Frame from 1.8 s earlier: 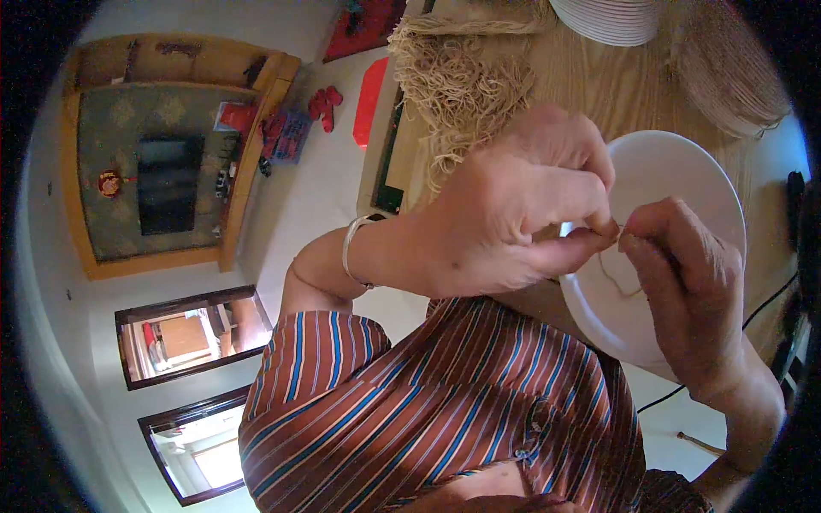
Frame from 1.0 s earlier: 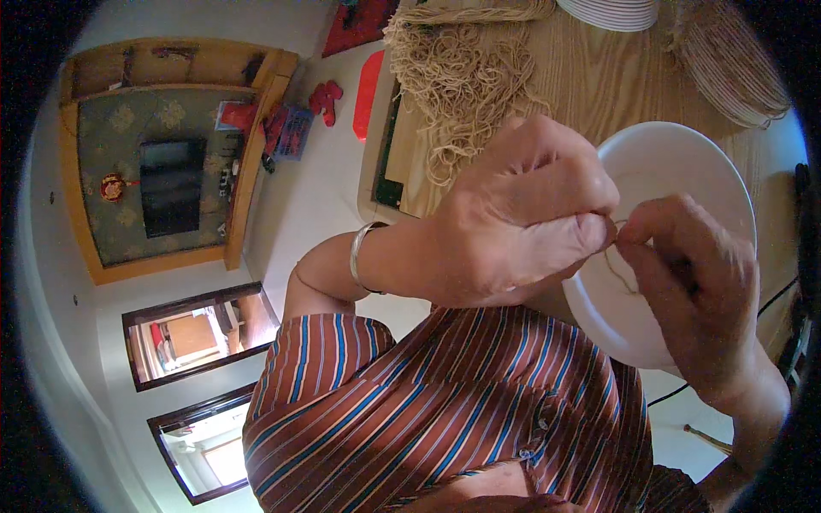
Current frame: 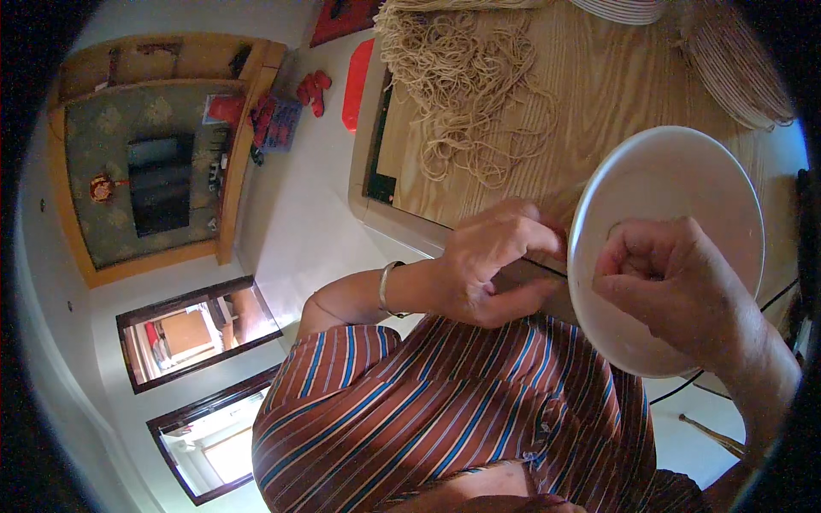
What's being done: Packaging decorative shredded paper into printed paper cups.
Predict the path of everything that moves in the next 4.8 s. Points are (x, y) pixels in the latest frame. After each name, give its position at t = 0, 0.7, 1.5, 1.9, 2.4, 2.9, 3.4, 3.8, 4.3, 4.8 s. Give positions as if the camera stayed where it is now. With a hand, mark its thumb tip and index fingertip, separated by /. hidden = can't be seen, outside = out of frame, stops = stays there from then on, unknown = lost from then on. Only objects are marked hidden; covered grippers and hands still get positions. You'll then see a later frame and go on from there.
orange printed paper cup with white inside: (665, 246) (666, 248) (664, 245) (664, 240) (666, 231) (679, 219) (682, 209) (676, 214) (682, 213) (685, 211)
short piece of tan twine: (608, 232) (590, 267) (606, 251) (614, 243) (595, 229) (614, 195) (629, 165) (626, 220) hidden hidden
left hand: (546, 282)/(555, 251) (553, 289)/(558, 269) (554, 284)/(562, 269) (542, 271)/(547, 265) (568, 235)/(585, 236) (645, 172)/(651, 162) (657, 174)/(656, 163) (634, 177)/(642, 167) (609, 236)/(627, 239) (613, 220)/(620, 224)
right hand: (601, 288)/(604, 289) (597, 291)/(600, 292) (597, 278)/(592, 281) (601, 275)/(603, 272) (596, 247)/(595, 256) (622, 235)/(615, 202) (635, 214)/(630, 188) (627, 169)/(637, 203) (640, 157)/(639, 188) (632, 166)/(636, 200)

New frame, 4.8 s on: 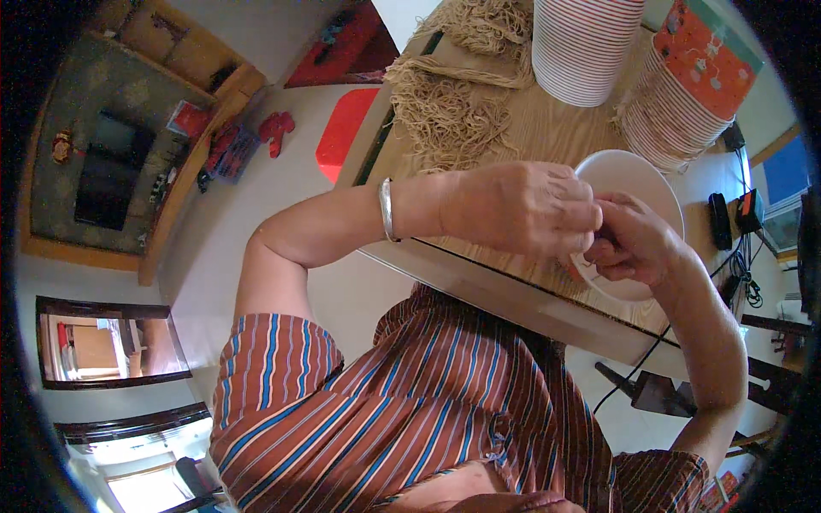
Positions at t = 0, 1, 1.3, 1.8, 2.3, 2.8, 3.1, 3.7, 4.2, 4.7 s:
short piece of tan twine: hidden hidden (588, 265) (583, 257) (583, 244) (583, 231) (569, 217) (573, 212) (579, 210) hidden
left hand: (568, 239)/(575, 238) (564, 265)/(569, 260) (572, 239)/(580, 231) (561, 241)/(580, 233) (567, 250)/(577, 244) (566, 235)/(568, 225) (558, 221)/(557, 213) (561, 216)/(561, 203) (569, 213)/(565, 204) (572, 206)/(571, 196)
right hand: (581, 202)/(584, 225) (576, 211)/(582, 228) (577, 214)/(586, 236) (576, 210)/(585, 231) (576, 211)/(582, 233) (578, 211)/(581, 234) (576, 213)/(575, 226) (587, 217)/(589, 209) (585, 216)/(592, 210) (581, 212)/(584, 205)

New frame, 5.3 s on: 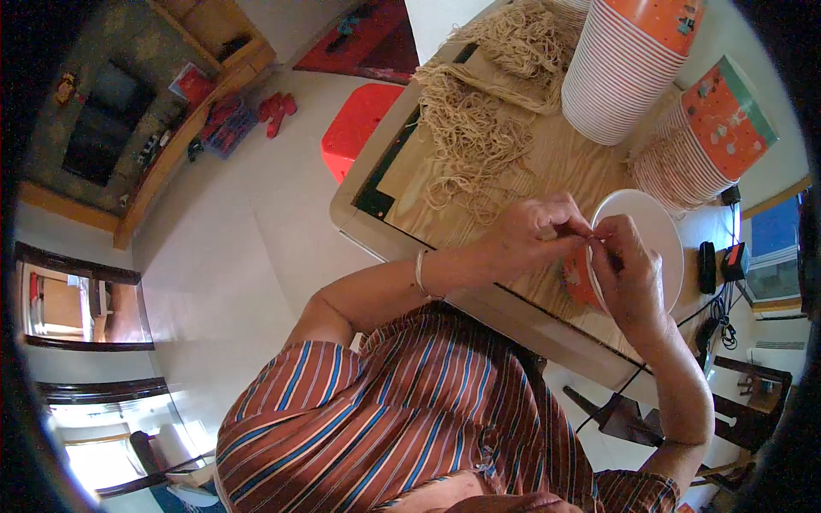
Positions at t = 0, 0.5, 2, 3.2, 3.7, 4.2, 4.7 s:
left hand: (580, 244)/(586, 233) (579, 245)/(584, 235) (584, 244)/(590, 237) (589, 251)/(589, 243) (594, 239)/(595, 247) (599, 243)/(594, 240) (592, 251)/(591, 243)
right hand: (597, 243)/(602, 238) (601, 247)/(605, 240) (607, 248)/(610, 243) (612, 232)/(602, 244) (600, 253)/(603, 229) (608, 243)/(609, 243) (614, 222)/(612, 247)

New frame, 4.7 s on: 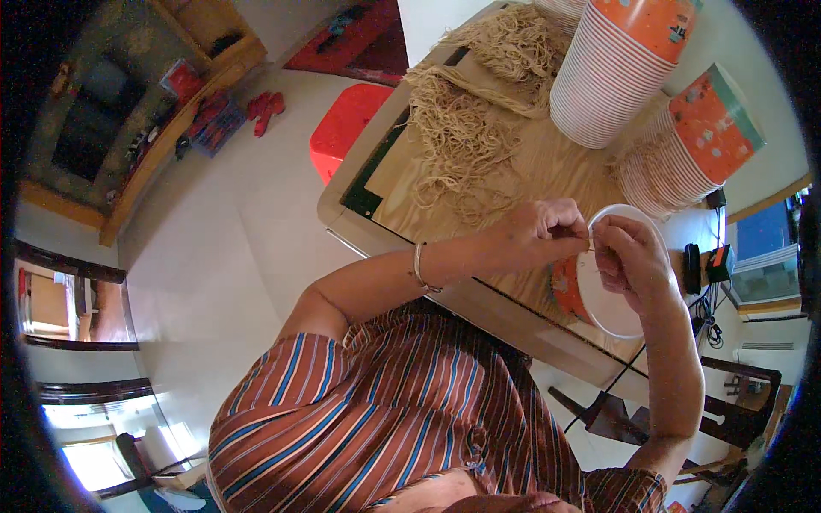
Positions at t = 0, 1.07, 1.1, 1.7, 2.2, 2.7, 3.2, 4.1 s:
right hand: (601, 223)/(598, 247) (596, 241)/(599, 232) (595, 242)/(600, 231) (599, 242)/(598, 245) (605, 235)/(601, 252) (597, 249)/(599, 241) (598, 243)/(602, 243) (593, 250)/(594, 256)

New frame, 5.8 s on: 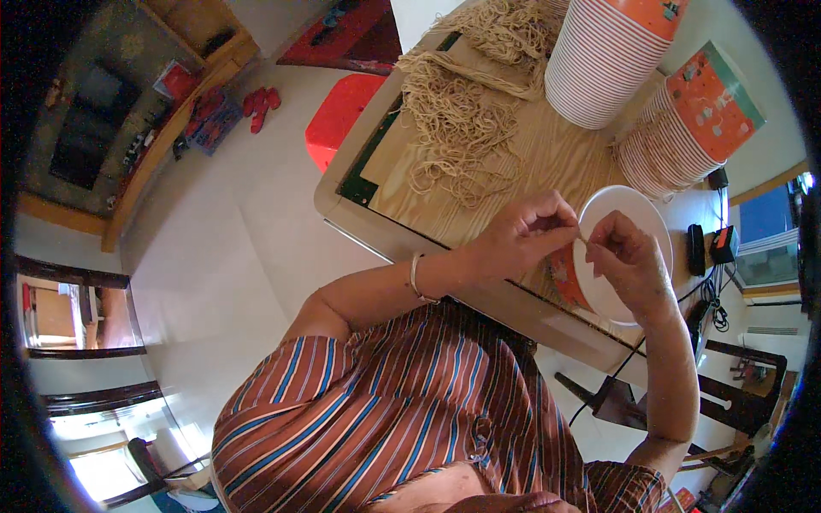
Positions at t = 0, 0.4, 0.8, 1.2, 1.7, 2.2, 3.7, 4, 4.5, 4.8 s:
orange printed paper cup with white inside: (614, 255) (612, 252) (611, 252) (609, 252) (610, 252) (610, 253) (601, 251) (610, 239) (616, 243) (615, 237)
short piece of tan twine: (582, 239) (580, 237) (578, 230) (578, 232) (577, 231) (581, 230) (584, 246) (589, 258) (597, 269) (602, 271)
left hand: (572, 236)/(573, 232) (556, 235)/(556, 228) (555, 229)/(557, 219) (563, 237)/(566, 223) (565, 240)/(563, 230) (564, 234)/(565, 221) (560, 254)/(564, 247) (558, 260)/(565, 253) (576, 264)/(587, 252) (568, 278)/(574, 269)
right hand: (593, 247)/(595, 248) (598, 248)/(604, 249) (596, 239)/(598, 240) (594, 237)/(596, 238) (590, 235)/(593, 235) (597, 230)/(601, 234) (612, 235)/(610, 216) (625, 251)/(626, 230) (623, 264)/(621, 243) (633, 265)/(632, 247)

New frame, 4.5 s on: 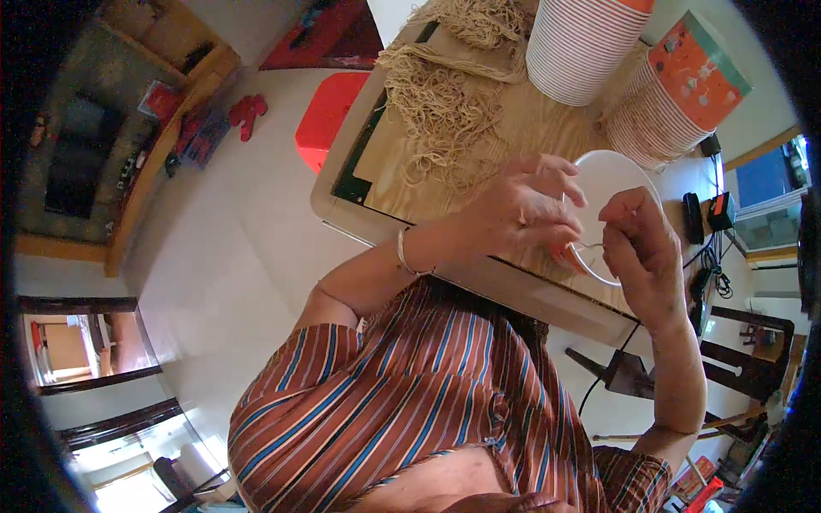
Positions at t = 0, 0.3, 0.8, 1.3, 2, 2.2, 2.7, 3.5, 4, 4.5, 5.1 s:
orange printed paper cup with white inside: (605, 219) (605, 213) (589, 209) (596, 211) (598, 212) (597, 212) (596, 209) (601, 238) (601, 256) (595, 258) (593, 253)
short piece of tan twine: (589, 246) (594, 248) (633, 222) (624, 171) (590, 133) (590, 167) (596, 170) (606, 176) (625, 194) (604, 233) (580, 271)
left hand: (568, 242)/(578, 230) (562, 257)/(567, 247) (603, 287)/(607, 275) (610, 276)/(613, 251) (571, 127)/(585, 117) (584, 149)/(596, 133) (589, 163)/(602, 138) (564, 193)/(559, 160) (609, 193)/(608, 188) (583, 211)/(586, 202) (580, 209)/(584, 196)
right hand: (614, 239)/(610, 219) (624, 240)/(621, 222) (644, 189)/(642, 176) (655, 156)/(650, 148) (663, 207)/(660, 200) (643, 207)/(645, 185) (608, 173)/(612, 138) (624, 190)/(612, 192) (639, 207)/(626, 212) (599, 218)/(602, 189) (593, 210)/(593, 206)

